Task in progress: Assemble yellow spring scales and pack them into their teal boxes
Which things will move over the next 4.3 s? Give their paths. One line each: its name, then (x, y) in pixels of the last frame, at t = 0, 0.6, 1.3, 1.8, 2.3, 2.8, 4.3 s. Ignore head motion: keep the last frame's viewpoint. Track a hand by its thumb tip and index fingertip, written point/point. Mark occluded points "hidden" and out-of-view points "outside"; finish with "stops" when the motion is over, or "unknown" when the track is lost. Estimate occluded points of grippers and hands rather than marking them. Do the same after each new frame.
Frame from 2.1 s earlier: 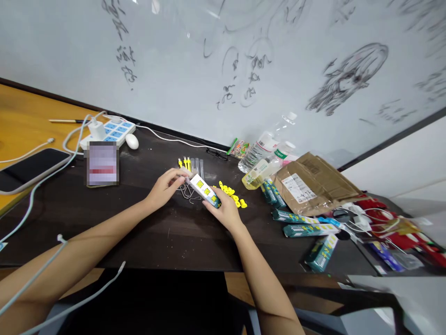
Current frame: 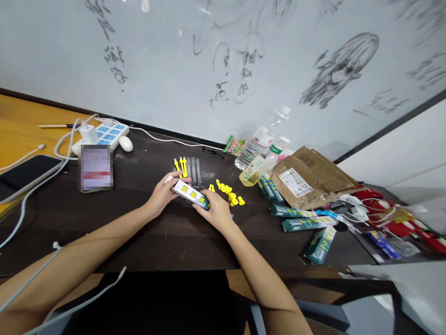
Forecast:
teal and white box: (192, 195) (192, 194) (191, 195) (191, 195) (188, 191) (186, 188) (182, 182)
smartphone with lit screen: (96, 167) (96, 167) (96, 167) (96, 167) (96, 167) (96, 167) (71, 171)
left hand: (179, 178)/(183, 173) (178, 177)/(189, 177) (177, 178)/(185, 179) (186, 188)/(188, 176) (179, 179)/(177, 165) (138, 159)/(126, 149) (175, 172)/(170, 167)
right hand: (195, 205)/(198, 194) (195, 206)/(198, 194) (195, 206)/(197, 194) (195, 207)/(197, 195) (195, 210)/(198, 192) (197, 206)/(198, 192) (191, 215)/(194, 188)

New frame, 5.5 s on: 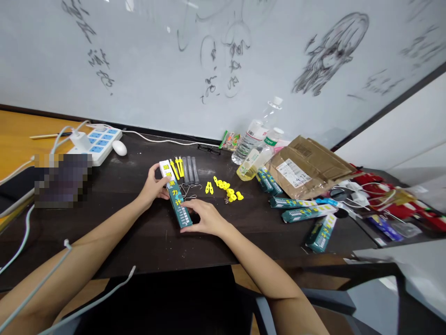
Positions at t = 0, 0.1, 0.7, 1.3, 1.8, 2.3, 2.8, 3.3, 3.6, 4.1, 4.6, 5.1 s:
teal and white box: (176, 194) (176, 194) (183, 181) (298, 172) (275, 175) (272, 178) stops
yellow plastic scale rod: (174, 169) (174, 169) (174, 169) (174, 169) (174, 169) (174, 169) (174, 169) (174, 169) (175, 170) (164, 177) (179, 191) (183, 194)
left hand: (173, 178)/(161, 165) (172, 178)/(160, 164) (179, 184)/(169, 162) (187, 199)/(190, 181) (186, 197)/(190, 184) (184, 194)/(188, 191) (172, 186)/(176, 185) (172, 183)/(178, 183) (173, 175)/(179, 177) (163, 177)/(164, 179) (176, 194)/(183, 189) (183, 197)/(188, 191)
right hand: (181, 234)/(179, 207) (181, 235)/(177, 203) (188, 211)/(186, 190) (303, 191)/(291, 191) (272, 178)/(278, 178) (234, 174)/(236, 163) (203, 186)/(200, 182) (205, 185)/(201, 182) (218, 180)/(213, 177) (234, 176)/(229, 174) (225, 183)/(223, 180) (222, 185)/(221, 185)

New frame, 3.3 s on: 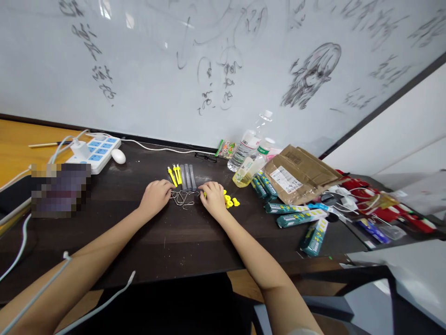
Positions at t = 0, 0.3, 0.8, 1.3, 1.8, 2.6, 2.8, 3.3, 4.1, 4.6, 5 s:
yellow plastic scale rod: (172, 176) (173, 177) (164, 184) (179, 197) (183, 201) (183, 203) (183, 203) (181, 204) (183, 208) (177, 201) (177, 203)
left hand: (171, 190)/(176, 190) (172, 182)/(177, 184) (162, 184)/(163, 186) (176, 201)/(182, 196) (182, 203)/(186, 198) (183, 205)/(186, 205) (184, 205)/(185, 205) (182, 206)/(185, 206) (184, 208)/(181, 215) (181, 202)/(183, 201) (180, 202)/(180, 207)
right hand: (203, 192)/(199, 189) (216, 186)/(210, 183) (231, 182)/(226, 180) (222, 189)/(220, 187) (219, 191)/(219, 191) (191, 202)/(193, 200) (193, 199)/(193, 200) (189, 205)/(190, 199) (187, 211)/(182, 207) (199, 201)/(193, 193) (222, 184)/(219, 181)

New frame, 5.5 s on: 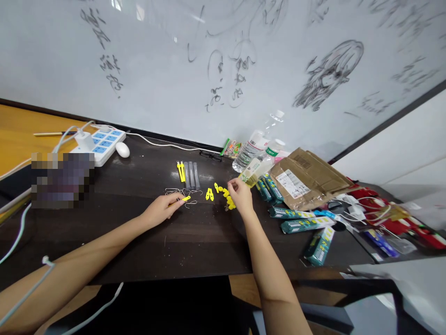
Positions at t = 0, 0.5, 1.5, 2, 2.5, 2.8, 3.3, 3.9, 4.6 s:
yellow plastic scale rod: (182, 200) (181, 199) (178, 203) (181, 208) (181, 208) (179, 202) (184, 205) (189, 216) (184, 208)
left hand: (184, 202)/(185, 205) (183, 201)/(185, 201) (182, 205)/(184, 205) (186, 210)/(185, 212) (187, 211)/(183, 215) (186, 204)/(180, 212) (185, 206)/(184, 208) (191, 217)/(187, 220) (186, 208)/(184, 215)
right hand: (230, 185)/(228, 187) (227, 187)/(225, 189) (196, 206)/(193, 205) (202, 210)/(200, 209) (190, 213)/(191, 212) (192, 203)/(194, 204) (189, 206)/(192, 207) (196, 199)/(200, 200) (190, 210)/(195, 209)

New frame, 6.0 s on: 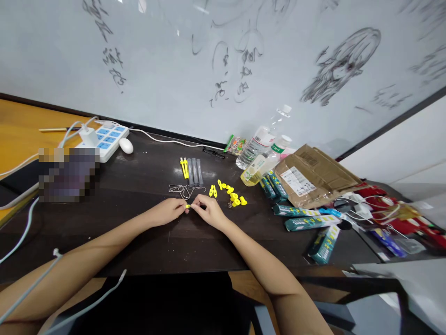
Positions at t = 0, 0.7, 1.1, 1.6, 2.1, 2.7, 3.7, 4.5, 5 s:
yellow plastic scale rod: (186, 207) (187, 205) (189, 202) (188, 203) (185, 206) (186, 205) (180, 196) (183, 198) (185, 198)
left hand: (187, 206)/(187, 215) (187, 207)/(185, 213) (188, 203)/(187, 204) (195, 203)/(188, 209) (188, 208)/(185, 210) (190, 210)/(198, 196) (185, 187)/(188, 187) (187, 201)/(192, 200) (189, 200)/(193, 200)
right hand: (191, 206)/(194, 210) (191, 205)/(194, 209) (193, 203)/(195, 208) (190, 209)/(189, 205) (199, 206)/(190, 204) (191, 207)/(193, 208) (191, 209)/(188, 208) (221, 187)/(219, 181) (222, 188)/(216, 184)

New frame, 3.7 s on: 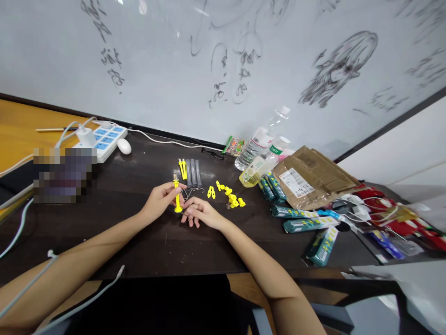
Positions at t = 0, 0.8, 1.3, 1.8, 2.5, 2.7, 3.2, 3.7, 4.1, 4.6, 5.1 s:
yellow plastic scale rod: (178, 197) (181, 200) (182, 199) (181, 199) (181, 201) (182, 202) (185, 202) (185, 201) (185, 200) (185, 200) (183, 205)
yellow plastic scale cap: (218, 185) (218, 185) (215, 189) (195, 200) (195, 206) (194, 209) (195, 205) (193, 206) (194, 206) (192, 204) (191, 209)
left hand: (183, 189)/(186, 188) (185, 203)/(189, 201) (187, 201)/(191, 201) (185, 199)/(184, 203) stops
right hand: (188, 210)/(186, 209) (219, 188)/(217, 182) (220, 189)/(214, 185) (195, 202)/(192, 198) (191, 207)/(188, 205) (190, 208)/(188, 208) (190, 202)/(193, 207) (189, 206)/(191, 205) (189, 207)/(192, 205) (190, 204)/(192, 202) (188, 209)/(189, 208)

